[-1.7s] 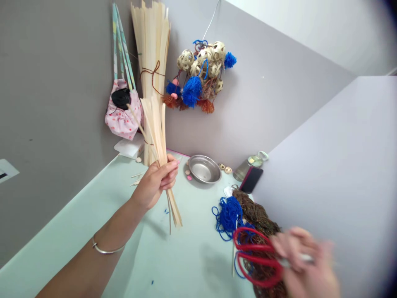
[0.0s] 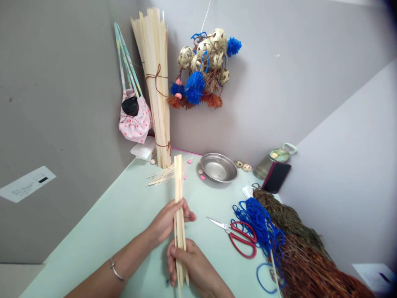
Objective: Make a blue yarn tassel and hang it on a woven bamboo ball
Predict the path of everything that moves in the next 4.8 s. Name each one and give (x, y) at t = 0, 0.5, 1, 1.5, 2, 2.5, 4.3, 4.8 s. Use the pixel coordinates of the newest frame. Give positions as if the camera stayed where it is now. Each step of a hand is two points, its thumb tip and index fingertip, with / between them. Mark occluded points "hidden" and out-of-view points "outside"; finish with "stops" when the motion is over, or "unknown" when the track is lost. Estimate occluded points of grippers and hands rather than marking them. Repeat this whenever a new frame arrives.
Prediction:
loose bunch of bamboo strips: (180, 222) (164, 204) (174, 214) (164, 223) stops
thin bendable bamboo strip: hidden hidden hidden hidden (157, 176) (154, 176) (224, 172) (228, 159)
left hand: (185, 199)/(186, 210) (167, 186)/(167, 188) (186, 210)/(189, 206) (160, 188)/(161, 185) (151, 179)/(151, 180) (150, 174)/(150, 174) (224, 174)/(223, 171) (229, 167)/(227, 165)
right hand: (170, 246)/(170, 254) (182, 236)/(176, 240) (184, 231)/(178, 232) (184, 232)/(180, 236) stops

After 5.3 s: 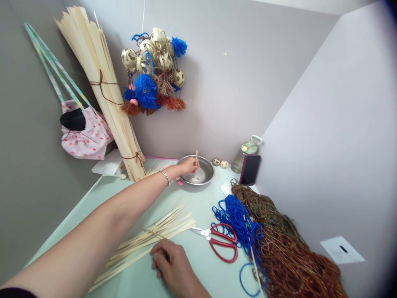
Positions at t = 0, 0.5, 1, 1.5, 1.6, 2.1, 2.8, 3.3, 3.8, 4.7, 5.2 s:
red-handled scissors: (217, 238) (217, 238) (217, 238) (217, 238) (217, 238) (217, 238) (217, 238) (217, 238) (217, 238) (211, 239) (213, 250)
thin bendable bamboo strip: (199, 163) (196, 167) (160, 203) (166, 202) (169, 208) (168, 235) (164, 251) (172, 219) (173, 226) (171, 221) (173, 226)
right hand: (158, 256)/(151, 258) (158, 256)/(151, 259) (179, 232)/(184, 215) (200, 204)/(195, 208) (205, 202)/(199, 213) (173, 231)/(177, 238) (168, 247)/(169, 250) (177, 217)/(174, 210) (177, 220)/(171, 217) (224, 240)/(213, 235) (215, 261)/(211, 231)

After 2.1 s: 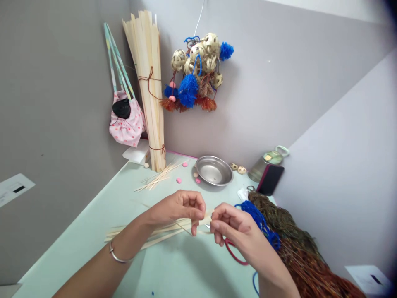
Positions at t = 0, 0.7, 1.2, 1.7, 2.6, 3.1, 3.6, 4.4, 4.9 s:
red-handled scissors: (232, 249) (232, 249) (232, 249) (232, 249) (228, 238) (234, 248) (224, 270) (237, 270) (237, 270)
thin bendable bamboo strip: (205, 223) (198, 237) (206, 210) (208, 216) (200, 213) (199, 218) (207, 234) (215, 241) (211, 243)
left hand: (207, 216)/(203, 215) (202, 241)/(200, 242) (203, 207)/(201, 213) (206, 212)/(204, 221) (194, 209)/(197, 215) (196, 213)/(198, 222) (211, 239)/(211, 245) (217, 238)/(215, 249) (212, 244)/(210, 253)
right hand: (211, 221)/(212, 227) (201, 234)/(202, 237) (211, 210)/(207, 203) (213, 212)/(206, 209) (241, 242)/(230, 235) (233, 259)/(230, 231) (216, 268)/(213, 243) (219, 242)/(216, 247) (213, 240)/(211, 247)

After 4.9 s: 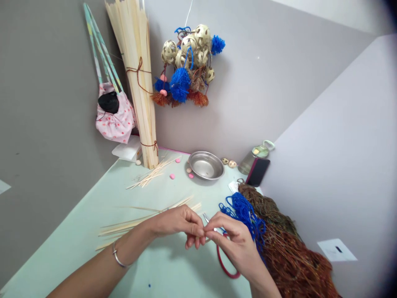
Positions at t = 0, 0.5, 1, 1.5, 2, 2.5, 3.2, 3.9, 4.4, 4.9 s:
red-handled scissors: (223, 255) (223, 255) (223, 255) (223, 255) (224, 245) (247, 251) (234, 225) (230, 226) (211, 231) (211, 231)
thin bendable bamboo strip: (205, 233) (210, 225) (211, 221) (222, 236) (192, 188) (192, 185) (189, 185) (186, 179) (185, 183) (171, 169)
left hand: (206, 234)/(204, 242) (207, 228)/(207, 237) (208, 221)/(207, 230) (216, 230)/(217, 240) (182, 183)/(183, 189) (183, 180)/(185, 188) (181, 180)/(180, 190) (179, 176)/(180, 184) (177, 177)/(179, 186) (167, 167)/(170, 174)
right hand: (207, 230)/(205, 237) (247, 222)/(243, 226) (285, 236)/(284, 238) (212, 280)/(206, 283) (231, 251)/(223, 235) (266, 240)/(234, 237) (236, 215)/(226, 210) (224, 222)/(222, 213) (187, 210)/(187, 186) (245, 179)/(242, 182)

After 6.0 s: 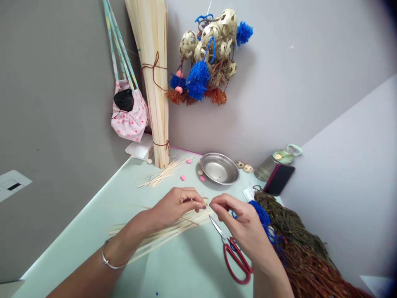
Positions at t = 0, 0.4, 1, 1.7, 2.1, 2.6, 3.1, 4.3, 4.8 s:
thin bendable bamboo strip: (205, 203) (208, 197) (202, 190) (183, 185) (190, 187) (201, 191) stops
fine pale thread: (210, 206) (218, 196) hidden hidden hidden (213, 199) hidden (216, 198) hidden
left hand: (204, 205)/(204, 213) (201, 190)/(202, 201) (202, 191)/(202, 197) (188, 187)/(190, 192) (207, 226)/(207, 239) (196, 184)/(197, 190) (200, 188)/(201, 198) (195, 184)/(197, 191) (202, 190)/(204, 199)
right hand: (213, 204)/(212, 213) (221, 198)/(215, 195) (211, 207)/(206, 212) (208, 246)/(209, 260) (245, 206)/(244, 218) (220, 193)/(211, 187) (203, 202)/(199, 194) (234, 187)/(230, 191) (203, 203)/(202, 190)

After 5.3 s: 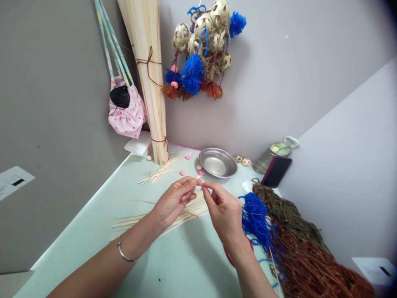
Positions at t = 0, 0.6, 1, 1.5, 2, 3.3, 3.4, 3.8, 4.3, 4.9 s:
thin bendable bamboo strip: (200, 184) (201, 188) (185, 178) (201, 193) (197, 183) (186, 187) (209, 243) (204, 188) (203, 188) (200, 184)
fine pale thread: hidden (203, 205) (207, 202) (212, 197) hidden (197, 252) (201, 237) (214, 190) hidden hidden
left hand: (196, 180)/(200, 185) (199, 185)/(200, 193) (190, 180)/(192, 184) (196, 185)/(196, 196) (192, 180)/(197, 190) (195, 188)/(198, 194) (208, 223)/(211, 237) (195, 180)/(201, 188) (200, 184)/(203, 192) (194, 180)/(198, 187)
right hand: (205, 189)/(201, 187) (206, 208)/(205, 216) (209, 245)/(210, 255) (222, 182)/(222, 185) (203, 193)/(202, 183) (202, 243)/(201, 254) (216, 220)/(218, 231) (223, 188)/(221, 186) (214, 195)/(205, 187) (206, 195)/(200, 182)

